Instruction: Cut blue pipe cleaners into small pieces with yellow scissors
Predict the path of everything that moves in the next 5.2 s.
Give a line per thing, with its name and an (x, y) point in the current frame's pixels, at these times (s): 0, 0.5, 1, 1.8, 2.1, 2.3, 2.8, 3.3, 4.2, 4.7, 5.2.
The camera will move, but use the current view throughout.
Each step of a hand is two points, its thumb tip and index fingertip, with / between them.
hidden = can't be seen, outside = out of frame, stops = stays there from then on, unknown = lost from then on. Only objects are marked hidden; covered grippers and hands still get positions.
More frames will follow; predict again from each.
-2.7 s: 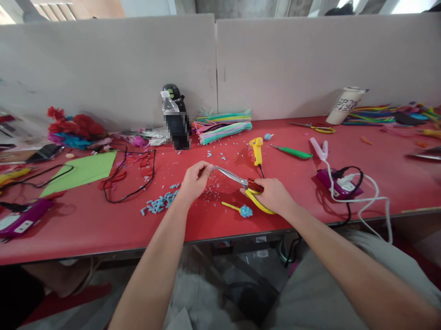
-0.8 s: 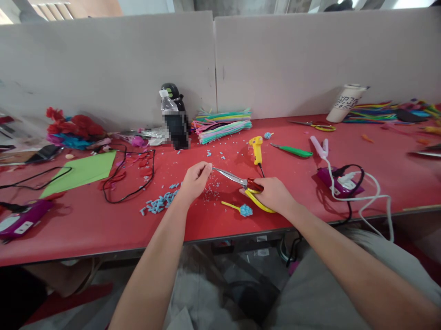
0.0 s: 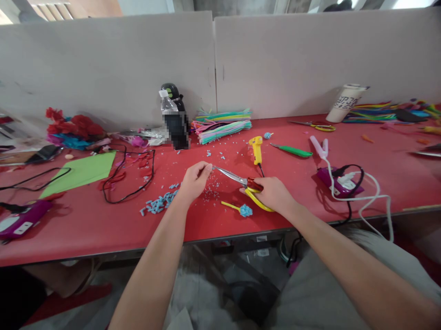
small blue pipe cleaner piece: (213, 166) (182, 183) hidden hidden hidden hidden hidden hidden hidden hidden hidden
small blue pipe cleaner piece: hidden hidden (209, 154) (208, 153) (208, 152) (211, 153) (214, 164) stops
left hand: (213, 167)/(210, 176) (181, 179)/(179, 182) (187, 157)/(183, 161) (207, 155)/(206, 158) (206, 152)/(205, 154) (212, 158)/(210, 157) (212, 162)/(213, 171) stops
right hand: (244, 191)/(255, 192) (243, 188)/(254, 191) (246, 187)/(254, 188) (254, 183)/(262, 183) (252, 185)/(260, 186) (248, 187)/(259, 187) (244, 190)/(253, 190) (243, 189)/(254, 191) (244, 189)/(254, 192) (247, 189)/(254, 191) (248, 189)/(254, 192)

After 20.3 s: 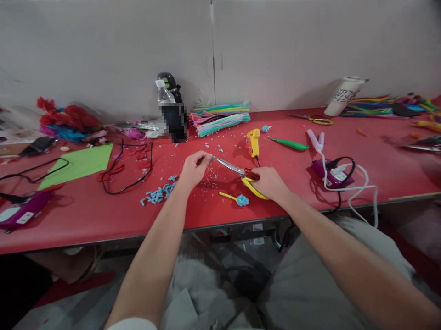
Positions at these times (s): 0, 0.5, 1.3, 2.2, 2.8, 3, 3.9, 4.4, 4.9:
scissors with yellow and red handles: (244, 172) (243, 171) (251, 172) (251, 177) (249, 176) (249, 177) (249, 175) (250, 167) (254, 162)
small blue pipe cleaner piece: (213, 157) (182, 160) hidden hidden hidden hidden hidden hidden hidden
small blue pipe cleaner piece: hidden hidden hidden hidden (206, 144) (206, 144) (206, 142) (220, 149) (224, 155)
left hand: (212, 156)/(210, 163) (182, 160)/(182, 166) (216, 147)/(217, 147) (212, 141)/(211, 143) (204, 141)/(207, 138) (204, 144)/(205, 143) (204, 141)/(203, 143) (222, 150)/(217, 154) (229, 160)/(225, 159)
right hand: (246, 179)/(252, 182) (245, 178)/(251, 180) (257, 178)/(263, 180) (258, 182)/(264, 185) (255, 182)/(261, 184) (254, 183)/(260, 185) (254, 180)/(260, 183) (249, 172)/(258, 177) (254, 170)/(263, 175)

